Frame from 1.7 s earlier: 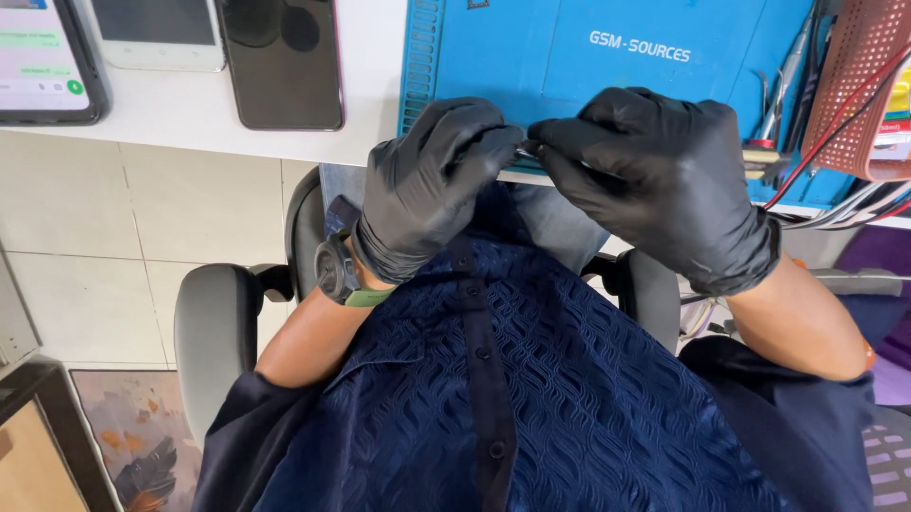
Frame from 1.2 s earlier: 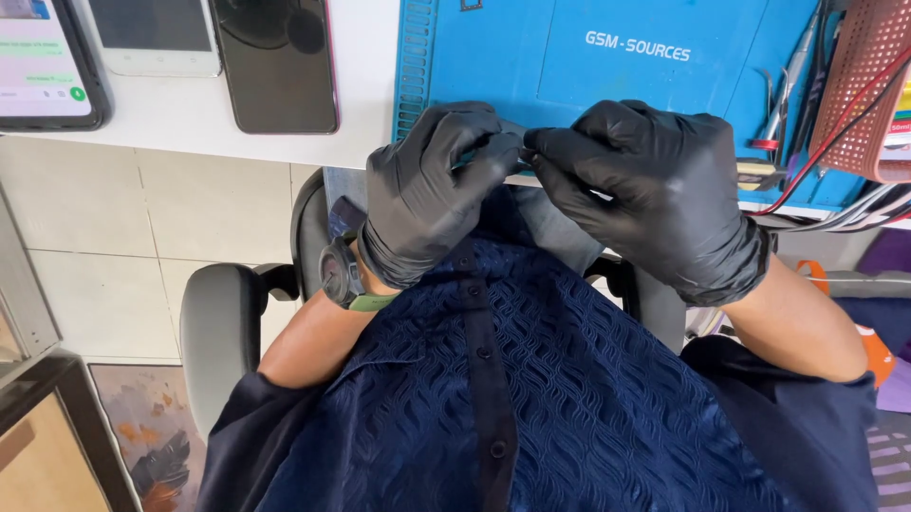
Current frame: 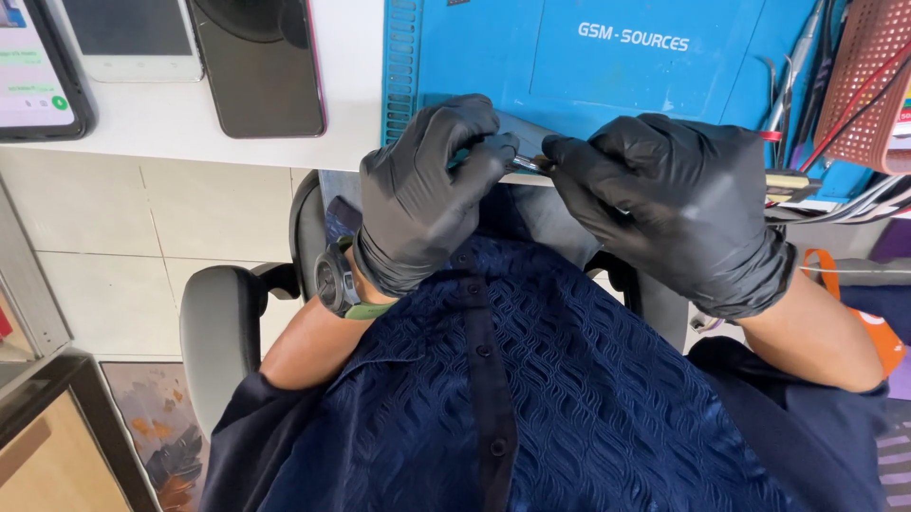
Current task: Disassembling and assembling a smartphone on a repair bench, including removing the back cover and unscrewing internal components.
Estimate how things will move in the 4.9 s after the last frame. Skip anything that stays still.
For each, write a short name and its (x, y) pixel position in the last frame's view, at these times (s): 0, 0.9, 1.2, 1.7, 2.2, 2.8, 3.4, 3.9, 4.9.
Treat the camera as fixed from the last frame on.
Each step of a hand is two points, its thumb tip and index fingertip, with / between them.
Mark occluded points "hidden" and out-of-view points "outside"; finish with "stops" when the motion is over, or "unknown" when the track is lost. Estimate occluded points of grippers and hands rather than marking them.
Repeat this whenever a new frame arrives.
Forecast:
smartphone body with white battery: (510, 149) (513, 122) (517, 120) (551, 125) (564, 119) (570, 129) (571, 117) (580, 119) (615, 197)
dark blue phone back cover: (512, 139) (513, 113) (518, 115) (552, 122) (565, 116) (571, 126) (572, 114) (581, 116) (622, 176)
craft knife with cream handle: (683, 175) (722, 166) (732, 177) (760, 178) (777, 181) (796, 167) (810, 187) (822, 191) hidden
left hand: (487, 131)/(501, 143) (525, 128)/(510, 137) (557, 126)/(568, 132) (590, 128)/(554, 140) (601, 114)/(623, 136) (627, 148)/(586, 160) (627, 133)/(643, 163) (640, 134)/(641, 169) (646, 263)/(673, 249)
right hand: (558, 155)/(551, 142) (590, 161)/(589, 154) (603, 153)/(610, 143) (630, 162)/(634, 155) (650, 163)/(654, 150) (659, 185)/(654, 176) (682, 175)/(683, 166) (690, 179)/(691, 169) (711, 283)/(695, 266)

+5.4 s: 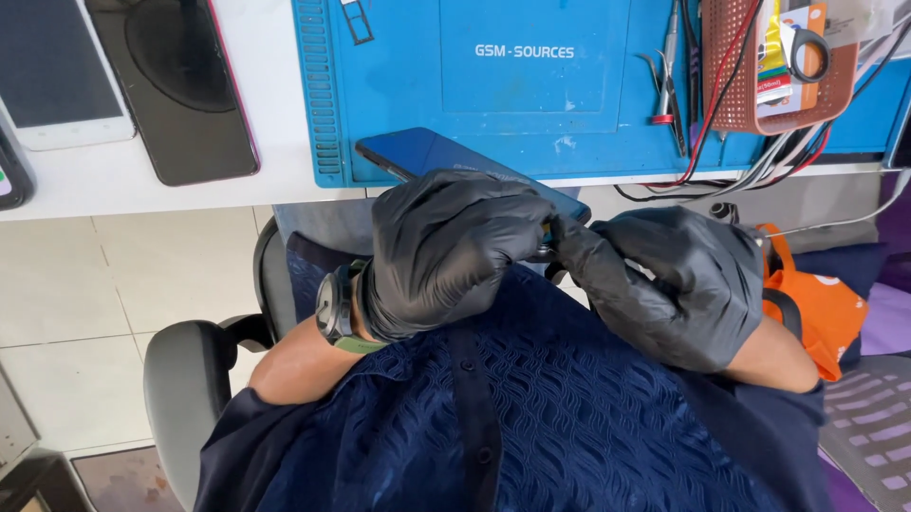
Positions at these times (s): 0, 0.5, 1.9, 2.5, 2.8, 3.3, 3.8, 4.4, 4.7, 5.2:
smartphone body with white battery: (470, 192) (470, 179) (416, 159) (438, 173) (458, 184) (432, 165) (427, 175) (436, 178) (431, 169) (419, 168)
dark blue phone back cover: (473, 174) (471, 165) (416, 148) (437, 170) (458, 181) hidden hidden (449, 161) (438, 153) (424, 155)
craft knife with cream handle: hidden (696, 197) (636, 148) (607, 166) (635, 179) (656, 189) (677, 199) hidden hidden hidden
left hand: (519, 239)/(537, 221) (516, 212)/(521, 202) (446, 166)/(450, 169) (381, 150)/(420, 152) (376, 162)/(427, 160) (432, 148)/(458, 169) (468, 183)/(467, 168) (409, 168)/(408, 179) (406, 175)/(400, 183) (405, 167)/(397, 167)
right hand: (582, 231)/(582, 223) (570, 247)/(552, 214) (484, 186)/(466, 165) (462, 177)/(456, 169) (487, 190)/(477, 176) (493, 180)/(512, 179) (512, 191)/(504, 192) (491, 180)/(500, 166) (458, 166)/(455, 166) (455, 193)/(440, 167)

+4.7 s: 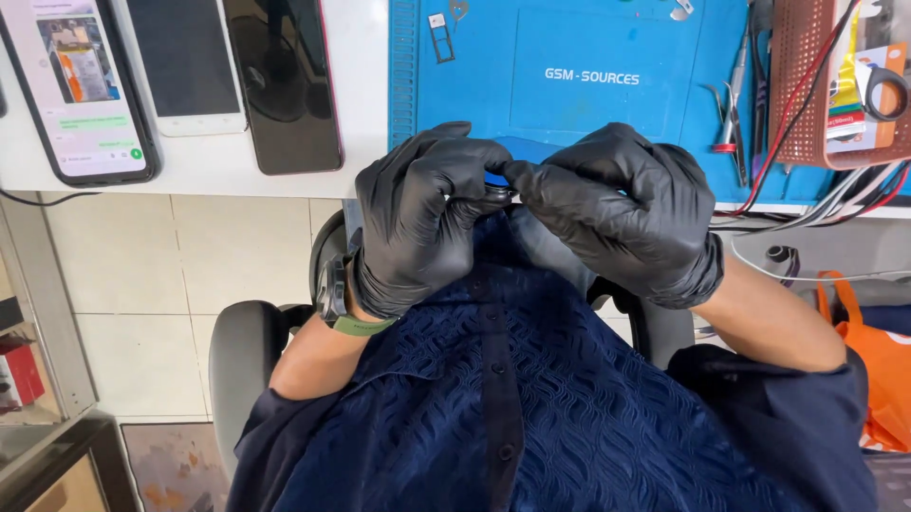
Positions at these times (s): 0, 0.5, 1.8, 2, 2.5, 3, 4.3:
smartphone body with white battery: (510, 171) (497, 169) (466, 135) (472, 132) (498, 129) (565, 109) (481, 139)
dark blue phone back cover: (518, 156) (503, 158) (466, 131) (472, 128) (498, 127) (569, 110) (497, 138)
craft knife with cream handle: hidden hidden (628, 104) (640, 109) (687, 110) (727, 111) (695, 105)
left hand: (486, 175)/(481, 181) (484, 168)/(479, 167) (428, 111)/(458, 102) (421, 120)/(466, 96) (443, 103)/(481, 111) (560, 152)/(607, 69) (497, 154)/(413, 93)
right hand: (529, 173)/(530, 171) (528, 195)/(517, 170) (492, 140)/(492, 133) (508, 147)/(504, 136) (609, 73)/(610, 75) (719, 56)/(734, 32) (528, 195)/(517, 116)

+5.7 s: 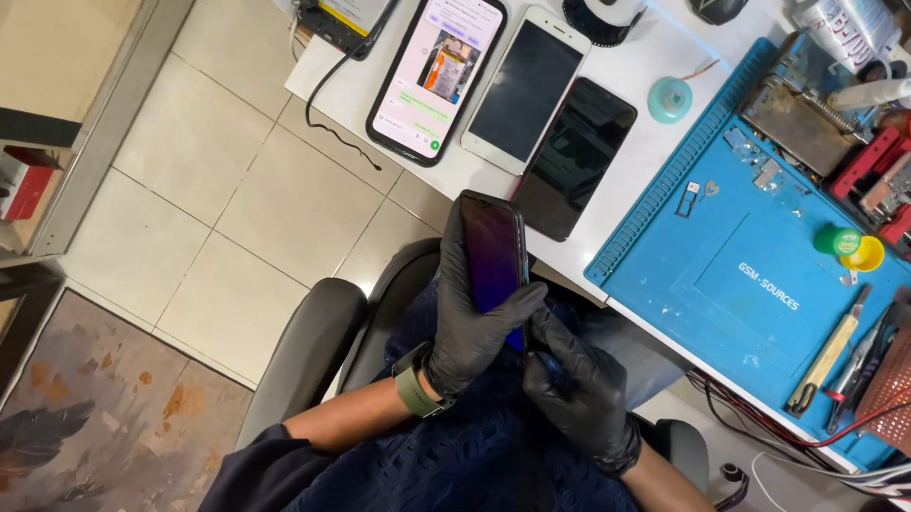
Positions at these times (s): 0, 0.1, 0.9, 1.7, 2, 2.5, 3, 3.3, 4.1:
smartphone body with white battery: (495, 267) (498, 267) (767, 251) (792, 277) (780, 276) (841, 308) (806, 325) (809, 320) (788, 300)
dark blue phone back cover: (505, 267) (508, 267) (792, 267) (809, 284) (800, 284) (853, 316) (870, 322) (833, 331) (838, 328)
left hand: (543, 295)/(470, 207) (546, 294)/(473, 207) (828, 273)/(773, 156) (807, 338)/(795, 211) (790, 343)/(781, 209) (728, 326)/(860, 255) (714, 307)/(866, 283) (746, 362)/(827, 258) (769, 375)/(810, 290)
right hand: (536, 358)/(545, 318) (544, 355)/(551, 316) (742, 342)/(804, 296) (752, 355)/(802, 324) (743, 355)/(802, 324) (881, 348)/outside (873, 364)/(910, 339) (878, 377)/outside (812, 369)/(872, 321)

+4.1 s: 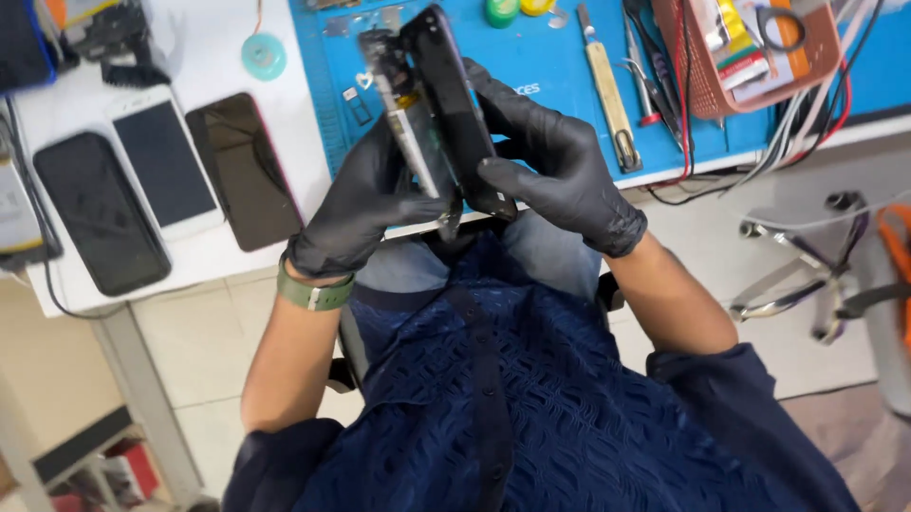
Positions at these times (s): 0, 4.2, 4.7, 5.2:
smartphone body with white battery: (410, 131) (357, 290) (425, 271) (453, 159)
dark blue phone back cover: (458, 114) (477, 131) (431, 113) (389, 96)
left hand: (454, 202)/(439, 98) (387, 341)/(293, 266) (445, 308)/(345, 250) (469, 196)/(371, 137)
right hand: (481, 162)/(478, 80) (496, 140)/(494, 114) unknown

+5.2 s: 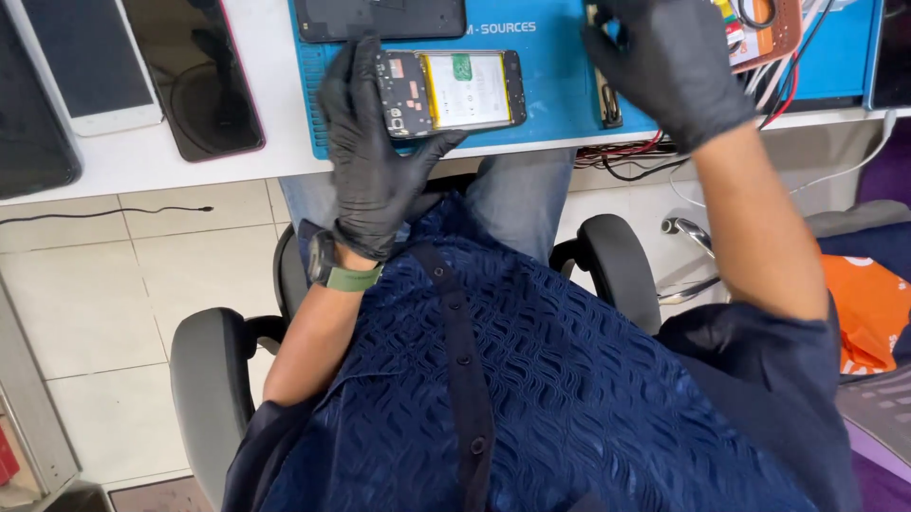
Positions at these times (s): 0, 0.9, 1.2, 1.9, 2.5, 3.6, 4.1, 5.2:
silver precision screwdriver with red cap: hidden (634, 33) (686, 8) (587, 11) (420, 27) (428, 29) (413, 39) (400, 44)
left hand: (465, 130)/(370, 43) (518, 225)/(524, 150) (590, 188)/(603, 117) (521, 218)/(511, 150) (491, 214)/(479, 141) (570, 80)/(591, 102) (522, 184)/(506, 131) (644, 114)/(645, 42)

